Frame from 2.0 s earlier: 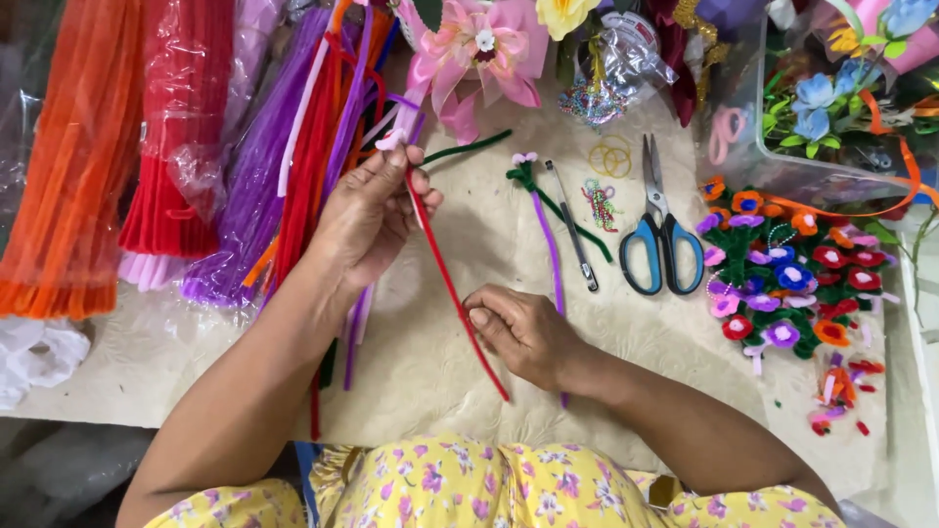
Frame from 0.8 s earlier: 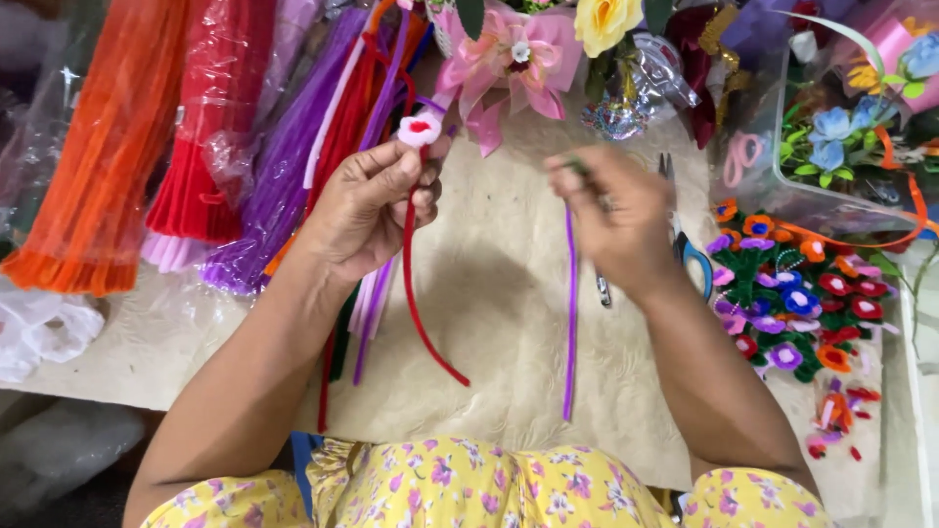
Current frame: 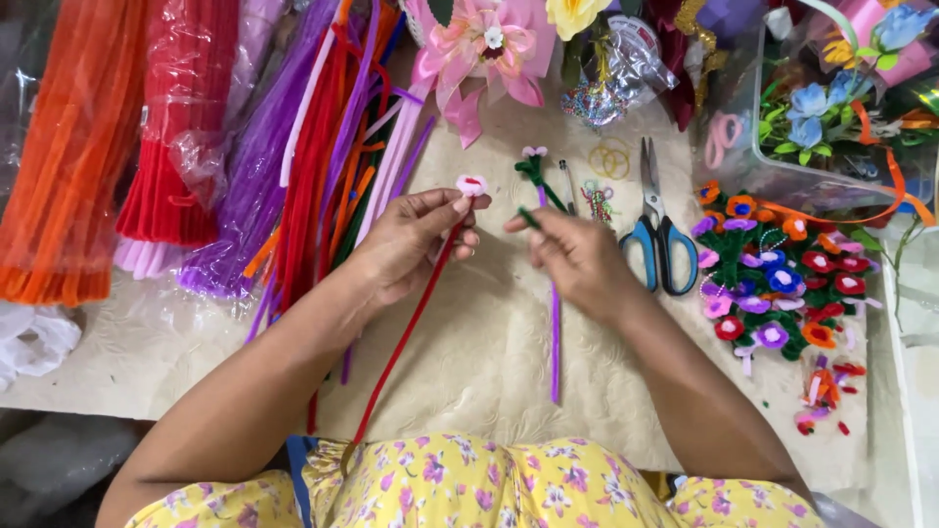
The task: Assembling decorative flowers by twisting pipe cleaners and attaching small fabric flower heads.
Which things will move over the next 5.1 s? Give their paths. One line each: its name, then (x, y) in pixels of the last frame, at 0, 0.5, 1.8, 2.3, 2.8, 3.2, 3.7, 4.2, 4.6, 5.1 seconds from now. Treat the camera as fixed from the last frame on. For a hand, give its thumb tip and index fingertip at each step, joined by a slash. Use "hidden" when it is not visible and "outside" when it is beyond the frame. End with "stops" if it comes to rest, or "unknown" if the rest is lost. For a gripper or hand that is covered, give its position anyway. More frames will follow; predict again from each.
pink flower on red pipe cleaner stem: (420, 308) (426, 312) (415, 310) (420, 305) (459, 309) (489, 312) (518, 301) (520, 302) (542, 288) (537, 300)
short green pipe cleaner: (534, 223) (507, 229) (514, 220) (540, 221) stops
left hand: (469, 203)/(478, 204) (483, 223)/(492, 215) (479, 216)/(484, 210) (469, 204)/(479, 205) (495, 219)/(499, 214) (504, 225)/(511, 226) (409, 182)/(421, 161) (344, 142)/(347, 128) (364, 159)/(356, 142) (377, 156)/(366, 136)
right hand: (537, 235)/(510, 231) (511, 240)/(516, 243) (517, 239)/(513, 237) (527, 208)/(526, 162) (496, 242)/(476, 239) (498, 238)/(482, 250) (522, 223)/(506, 242) (534, 216)/(511, 234) (566, 195)/(543, 211) (542, 212)/(523, 225)

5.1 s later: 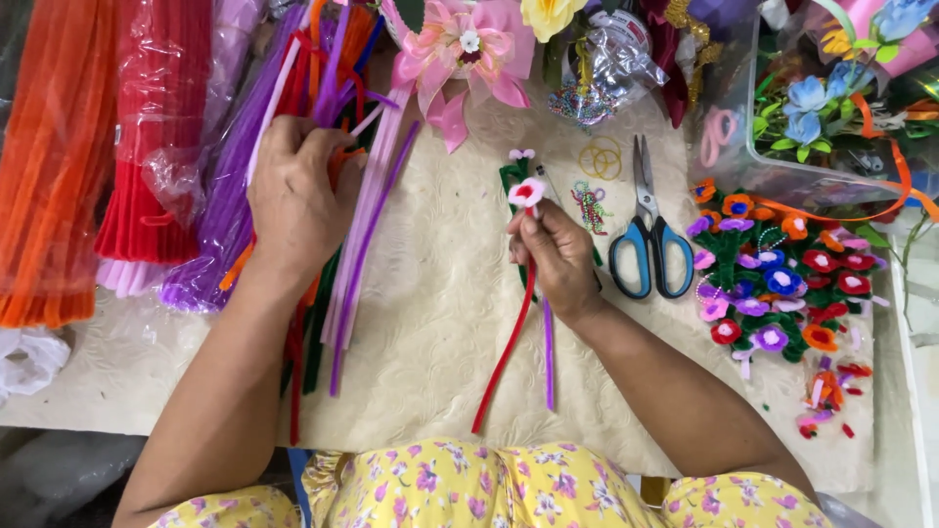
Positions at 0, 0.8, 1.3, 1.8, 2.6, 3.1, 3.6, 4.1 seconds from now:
pink flower on red pipe cleaner stem: (524, 309) (515, 333) (513, 324) (522, 307) (539, 285) (543, 283) (587, 250) hidden
long green pipe cleaner: hidden hidden hidden (320, 299) (323, 287) (331, 254) (399, 297) (399, 295)
left hand: (357, 166)/(345, 147) (488, 259)/(490, 248) (502, 257)/(498, 247) (346, 175)/(339, 171) (341, 181)/(339, 176) (339, 178)/(348, 148) (429, 258)/(445, 236) (436, 249)/(451, 228)
right hand: (526, 220)/(508, 233) (480, 257)/(476, 281) (486, 249)/(469, 265) (524, 216)/(506, 229) (558, 193)/(536, 201) (561, 190)/(539, 199) (635, 174)/(612, 179) (751, 428)/(682, 479)

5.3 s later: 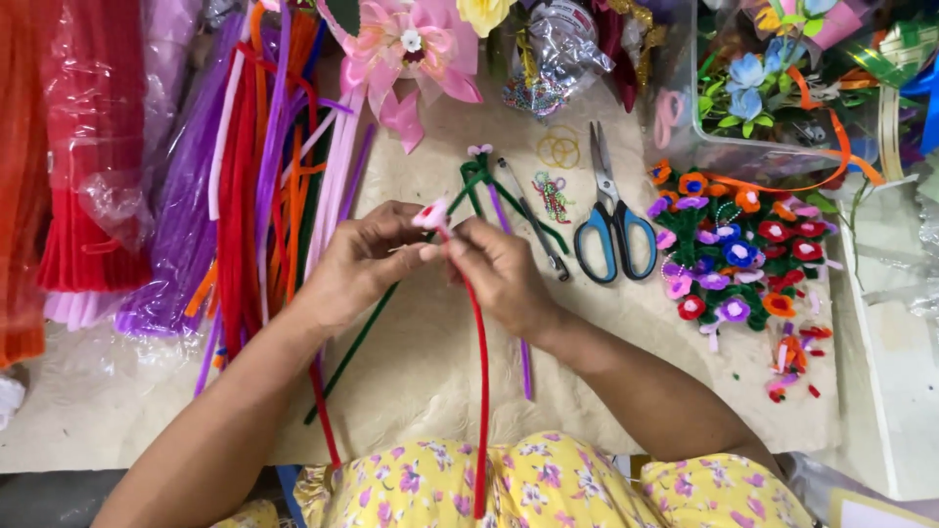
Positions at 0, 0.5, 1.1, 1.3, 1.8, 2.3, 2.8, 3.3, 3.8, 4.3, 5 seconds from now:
pink flower on red pipe cleaner stem: (483, 340) (459, 355) (364, 342) (366, 337) (416, 311) (390, 312) (386, 327) (384, 330) (377, 332) (368, 351) (408, 298)
long green pipe cleaner: (387, 295) (383, 295) (637, 256) (616, 295) (579, 299) (575, 305) (574, 259) (571, 245) (579, 247) (581, 246) (583, 224)
left hand: (440, 252)/(448, 225) (439, 246)/(442, 248) (323, 238)/(331, 223) (343, 242)/(356, 233) (431, 205)/(448, 209) (439, 210)/(448, 203) (442, 223)/(456, 210) (441, 228)/(455, 214) (446, 232)/(456, 214) (455, 231)/(462, 216) (483, 267)/(493, 266)
right hand: (451, 242)/(444, 260) (477, 223)/(451, 212) (790, 283)/(756, 276) (735, 319)/(725, 293) (504, 288)/(505, 267) (492, 293)/(505, 288) (505, 251)/(501, 244) (509, 234)/(507, 229) (514, 234)/(505, 237) (512, 232)/(504, 233) (501, 218)/(492, 214)

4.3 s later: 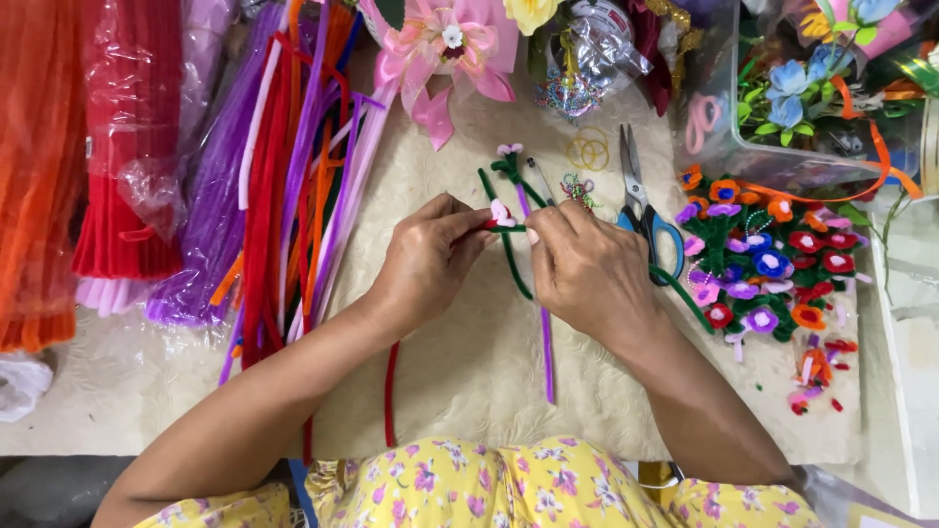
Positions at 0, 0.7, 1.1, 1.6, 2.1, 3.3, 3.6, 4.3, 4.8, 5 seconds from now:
pink flower on red pipe cleaner stem: (395, 348) (440, 296) (429, 276) (439, 290) (425, 277) (431, 292) (423, 291) (498, 231) (517, 248) (516, 250)
long green pipe cleaner: (613, 249) (618, 228) (615, 269) (584, 228) (615, 266) (566, 238) (535, 271) (535, 275) (528, 266) (572, 297)
left hand: (485, 230)/(492, 216) (516, 268)/(526, 267) (482, 219)/(491, 222) (497, 260)/(505, 260) (482, 216)/(486, 216) (497, 256)/(508, 249) (482, 233)/(486, 227) (482, 235)/(479, 234) (490, 250)/(491, 258) (490, 247)/(488, 250)
right hand: (545, 234)/(537, 234) (536, 219)/(526, 214) (525, 267)/(526, 275) (520, 220)/(502, 221) (521, 265)/(508, 261) (544, 230)/(523, 241) (516, 279)/(503, 274) (513, 289)/(511, 293) (515, 272)/(503, 274) (511, 299)/(509, 303)

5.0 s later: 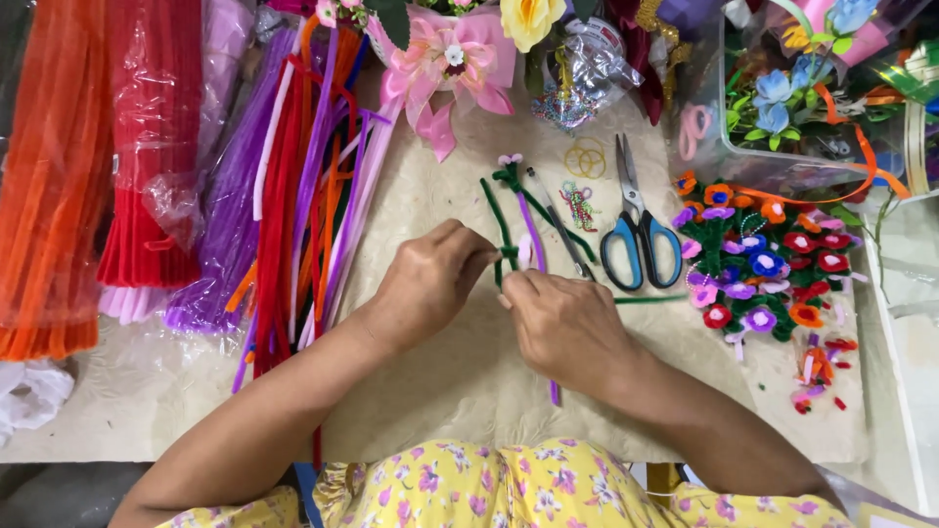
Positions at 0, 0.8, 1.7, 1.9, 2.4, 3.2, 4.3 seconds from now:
pink flower on red pipe cleaner stem: (516, 252) (506, 242) (453, 304) (474, 303) (423, 311) stops
short green pipe cleaner: (506, 238) (506, 238) (506, 238) (506, 238) (506, 238) (511, 185) (567, 192)
long green pipe cleaner: (572, 298) (547, 268) (514, 251) (537, 252) (499, 261) (517, 253) (517, 253)
left hand: (491, 250)/(490, 253) (487, 252)/(505, 242) (496, 220)/(483, 231) (498, 207)/(493, 225) (452, 216)/(447, 213) (521, 176)/(524, 166) (549, 233)/(546, 240)
right hand: (513, 300)/(511, 304) (507, 272)/(507, 289) (516, 262)/(510, 270) (540, 267)/(520, 260) (503, 221)/(515, 217) (509, 222)/(514, 214) (585, 168)/(584, 156)

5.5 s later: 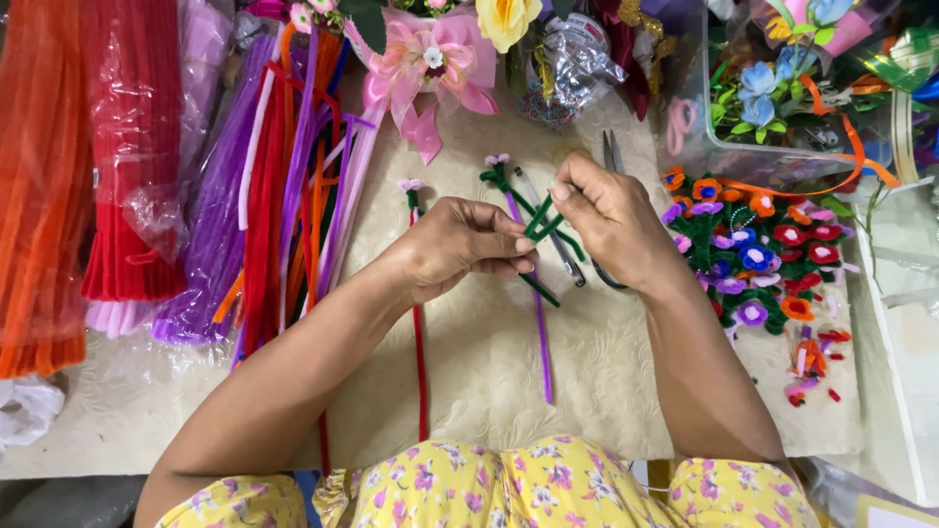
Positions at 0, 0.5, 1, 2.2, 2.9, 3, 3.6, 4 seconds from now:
short green pipe cleaner: (541, 221) (552, 232) (530, 201) (534, 208) (555, 235) (557, 235) (540, 211) (556, 209)
blue and black scissors: (624, 210) (624, 210) (625, 209) (569, 276) (581, 261) (584, 261) (639, 226) (637, 208)
left hand: (531, 245)/(529, 241) (524, 255)/(533, 252) (506, 231)/(511, 230) (500, 229)/(513, 218) (516, 251)/(525, 246) (517, 253)/(524, 248) (510, 243)/(518, 238) (538, 240)/(540, 234)
right hand: (555, 185)/(556, 208) (568, 212)/(573, 219) (626, 260)/(636, 216) (612, 300)/(533, 336) (630, 288)/(538, 310) (627, 290)/(542, 316) (624, 265)/(636, 260) (594, 242)/(587, 217)

